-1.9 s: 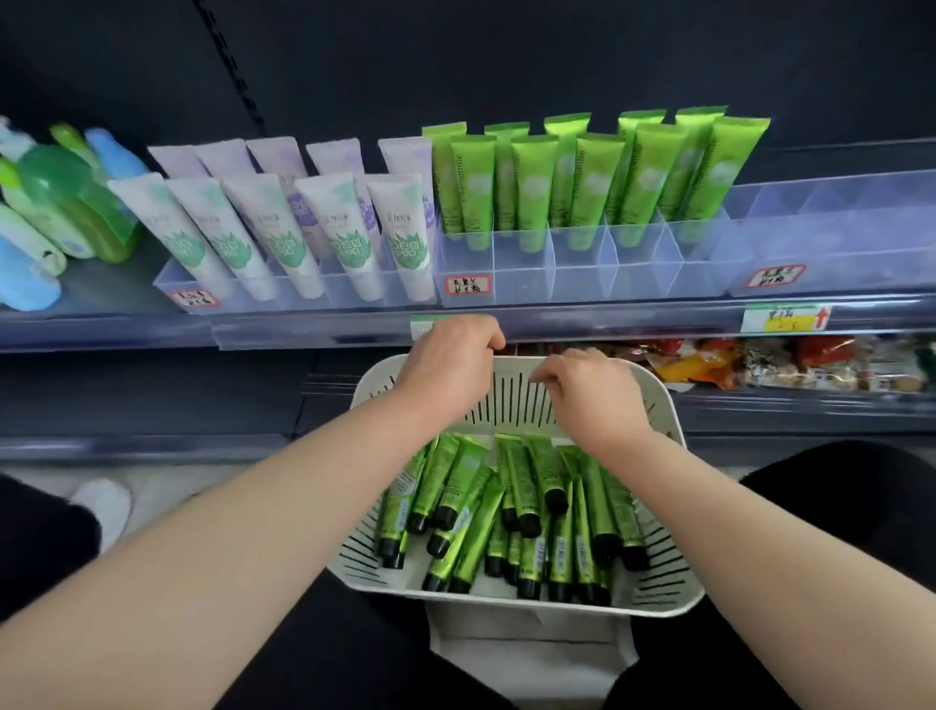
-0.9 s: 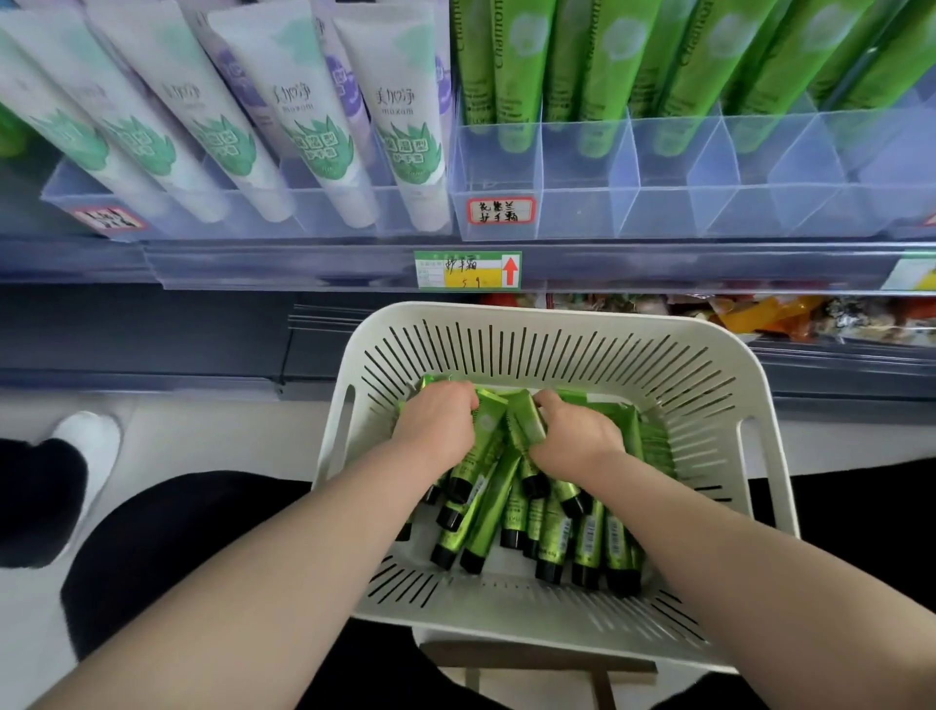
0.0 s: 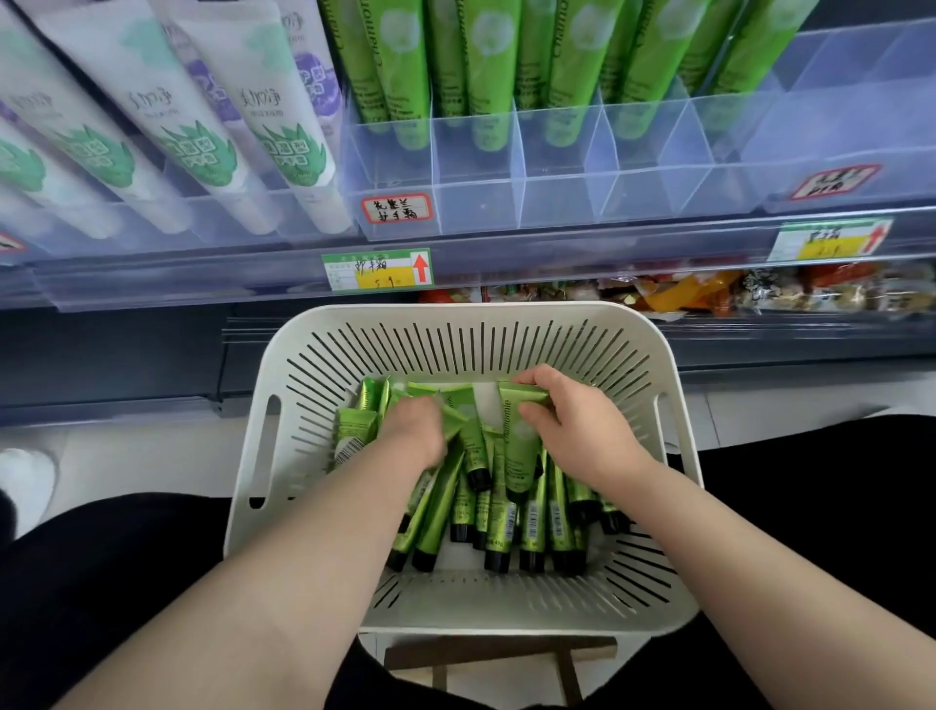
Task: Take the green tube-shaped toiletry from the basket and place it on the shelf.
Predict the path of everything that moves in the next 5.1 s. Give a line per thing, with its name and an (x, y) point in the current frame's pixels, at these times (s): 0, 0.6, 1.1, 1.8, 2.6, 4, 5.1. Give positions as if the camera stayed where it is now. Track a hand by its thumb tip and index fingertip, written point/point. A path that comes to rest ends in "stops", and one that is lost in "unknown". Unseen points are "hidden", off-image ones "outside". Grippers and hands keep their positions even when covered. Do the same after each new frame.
green tube with black cap: (446, 414) (432, 408) (545, 155) (697, 30) outside (764, 33) (764, 33)
green tube with black cap: (521, 439) (543, 410) (713, 230) (872, 80) (925, 44) (796, 81) (820, 67)
left hand: (433, 453)/(430, 410) (445, 386)/(441, 376) (546, 49)/outside outside outside (768, 13)/outside (430, 427)/(430, 399)
right hand: (521, 401)/(511, 384) (543, 379)/(531, 364) (757, 158)/(746, 135) outside outside outside (539, 423)/(514, 404)

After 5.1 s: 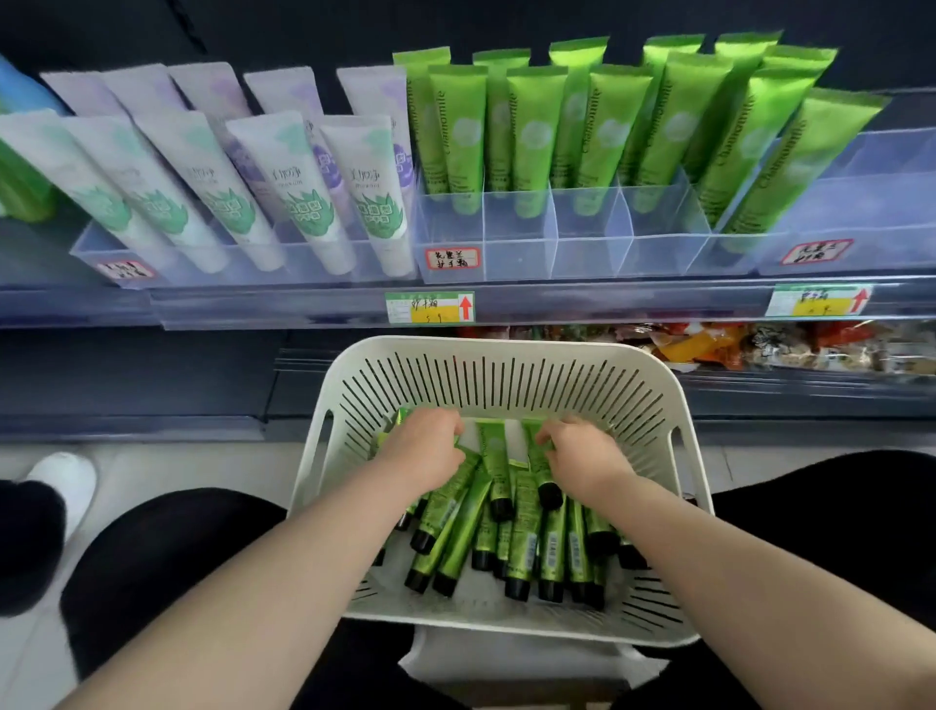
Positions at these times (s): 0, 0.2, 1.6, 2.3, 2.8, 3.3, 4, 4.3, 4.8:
green tube with black cap: (496, 468) (496, 468) (504, 468) (609, 244) (681, 152) (682, 150) (666, 157) stops
green tube with black cap: (543, 466) (535, 449) (566, 445) (689, 315) (766, 255) (764, 204) (686, 191) (694, 186) (711, 165)
left hand: (461, 451)/(461, 427) (466, 448)/(463, 427) (518, 436)/(495, 429) (617, 180)/(626, 144) (709, 81)/(718, 55) (690, 64)/(722, 27) (631, 138)/(681, 105) (608, 172)/(648, 152) (478, 400)/(500, 387)
right hand: (561, 455)/(538, 437) (543, 451)/(536, 431) (558, 409)/(564, 395) (725, 268)/(719, 236) (822, 200)/(813, 162) (844, 129)/(835, 89) (736, 119)/(725, 91) (743, 132)/(735, 88) (561, 430)/(542, 410)

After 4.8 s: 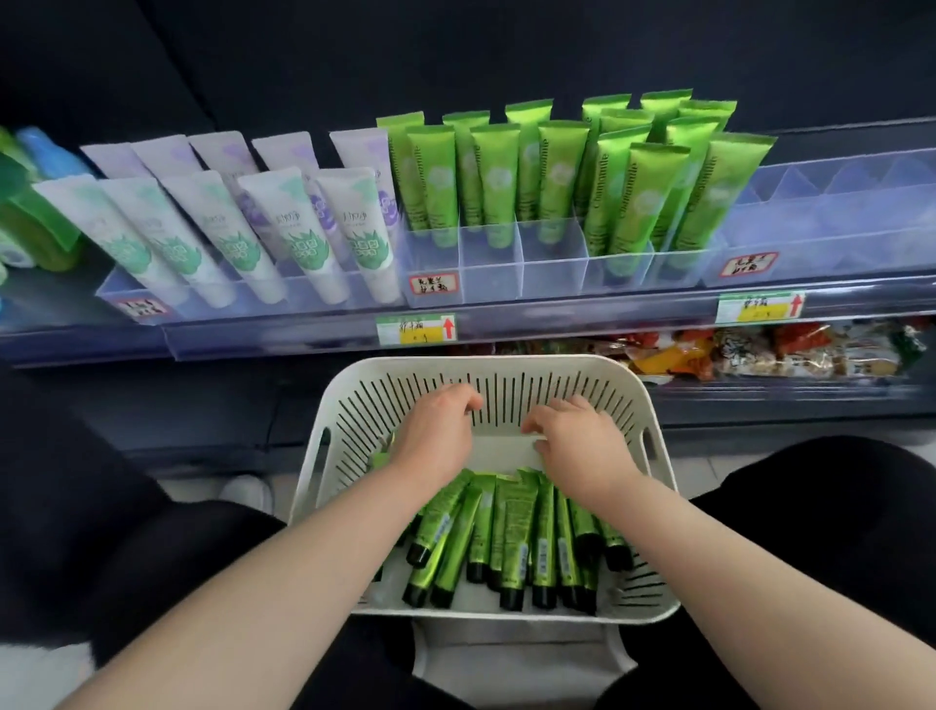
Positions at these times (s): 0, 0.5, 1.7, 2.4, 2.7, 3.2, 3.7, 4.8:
green tube with black cap: (458, 545) (458, 545) (453, 544) (513, 351) (567, 174) (554, 203) (534, 204) (534, 204)
green tube with black cap: (516, 542) (516, 542) (524, 510) (575, 361) (645, 272) (659, 266) (596, 187) (559, 217)
left hand: (463, 411)/(483, 399) (435, 465)/(455, 450) (455, 492)/(467, 478) (500, 301)/(504, 297) (551, 102)/(554, 99) (550, 142)/(560, 138) (482, 179)/(537, 169) (472, 247)/(509, 248)
right hand: (541, 435)/(523, 418) (537, 494)/(512, 464) (522, 475)/(521, 468) (584, 327)/(580, 315) (654, 204)/(640, 194) (671, 196)/(653, 189) (621, 97)/(604, 89) (568, 166)/(566, 137)

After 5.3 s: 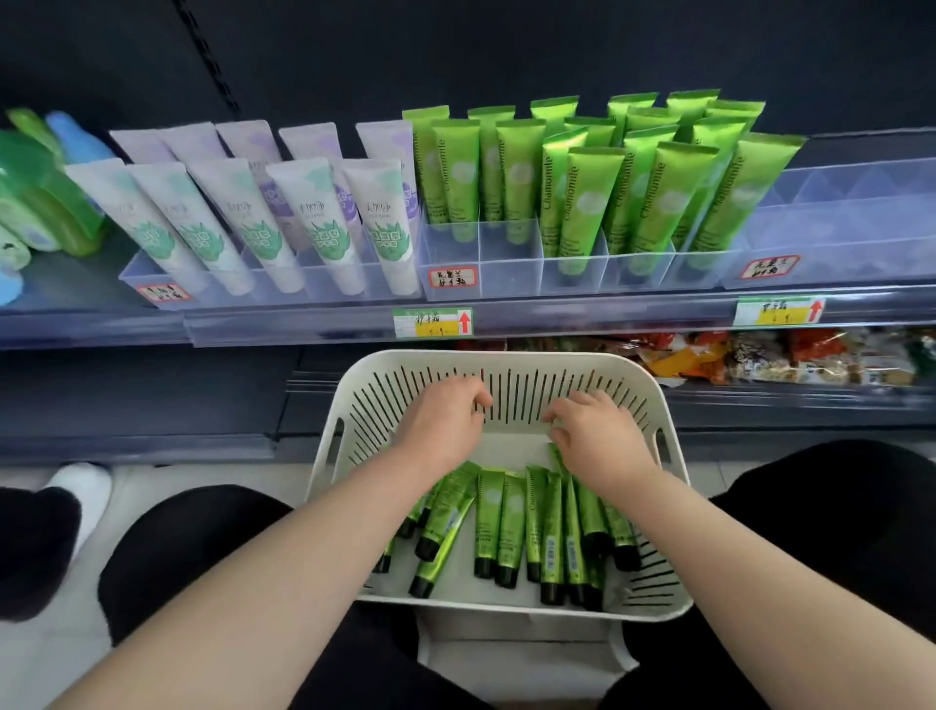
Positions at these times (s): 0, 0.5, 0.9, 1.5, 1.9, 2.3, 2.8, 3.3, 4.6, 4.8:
green tube with black cap: (488, 523) (488, 523) (488, 523) (488, 523) (488, 523) (487, 545) (481, 536) (485, 337) (502, 199) (493, 203)
green tube with black cap: (553, 539) (553, 539) (545, 542) (545, 532) (559, 477) (552, 478) (550, 476) (578, 358) (548, 184) (532, 180)
left hand: (480, 408)/(491, 398) (469, 464)/(478, 454) (463, 467)/(473, 460) (465, 471)/(476, 462) (457, 486)/(492, 448) (486, 483)/(496, 466) (483, 490)/(487, 485) (460, 279)/(479, 268) (451, 187)/(479, 164) (437, 214)/(461, 195)
right hand: (553, 422)/(543, 408) (581, 487)/(546, 463) (524, 497)/(526, 473) (537, 487)/(536, 481) (555, 442)/(548, 435) (547, 445)/(539, 438) (548, 440)/(539, 435) (594, 303)/(580, 292) (574, 92)/(553, 86) (543, 93)/(525, 87)

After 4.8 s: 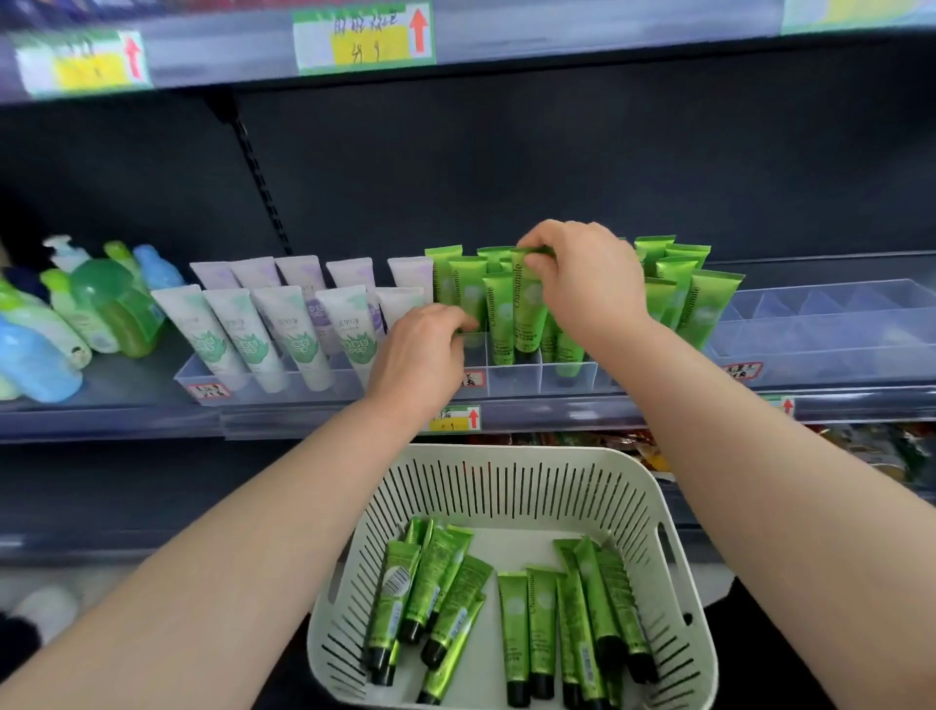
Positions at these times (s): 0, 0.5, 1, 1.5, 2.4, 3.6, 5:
green tube with black cap: (529, 305) (519, 333) (519, 324) stops
green tube with black cap: (515, 637) (515, 637) (515, 637) (515, 637) (515, 637) (515, 637) (483, 530)
green tube with black cap: (584, 647) (584, 647) (584, 647) (584, 647) (583, 656) (566, 580) (545, 516)
left hand: (454, 331)/(473, 316) (465, 344)/(487, 334) (471, 422)/(492, 412) (476, 556)/(491, 537) (481, 567)/(496, 560) (479, 576)/(499, 555) (476, 481)/(485, 478)
right hand: (535, 247)/(522, 241) (521, 282)/(508, 276) (551, 415)/(540, 403) (592, 567)/(555, 541) (562, 603)/(551, 585) (562, 549)/(553, 542) (550, 478)/(533, 466)

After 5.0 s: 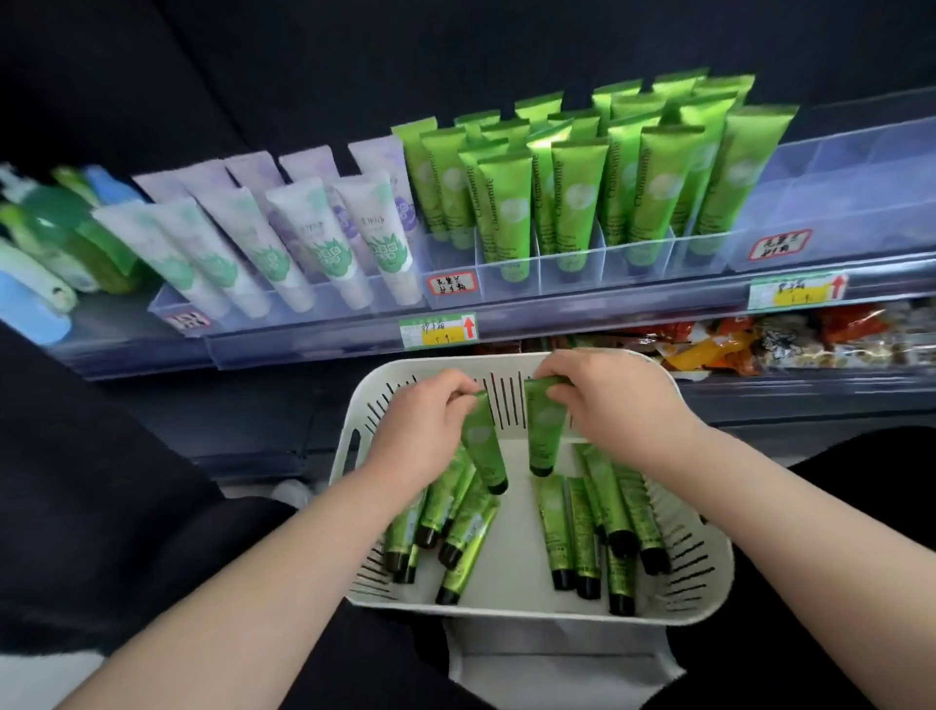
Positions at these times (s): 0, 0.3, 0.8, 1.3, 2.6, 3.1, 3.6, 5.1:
green tube with black cap: (484, 442) (445, 282) (435, 209) (429, 210) (421, 197) stops
green tube with black cap: (546, 425) (529, 306) (523, 246) (470, 206) (451, 209) stops
clear plastic divided tray: (573, 263) (573, 263) (573, 263) (573, 263) (573, 263) (574, 264) (574, 252) (560, 177)
left hand: (472, 393)/(482, 389) (405, 221)/(421, 214) (411, 139)/(432, 140) (380, 147)/(411, 136) (452, 275)/(475, 236) (531, 315)/(516, 251) (542, 301)/(517, 231) (543, 226)/(512, 168)
right hand: (550, 384)/(532, 374) (544, 250)/(522, 235) (536, 183)/(516, 165) (483, 136)/(463, 117) (570, 255)/(546, 231) (616, 292)/(639, 230) (605, 285)/(634, 221) (581, 207)/(611, 152)

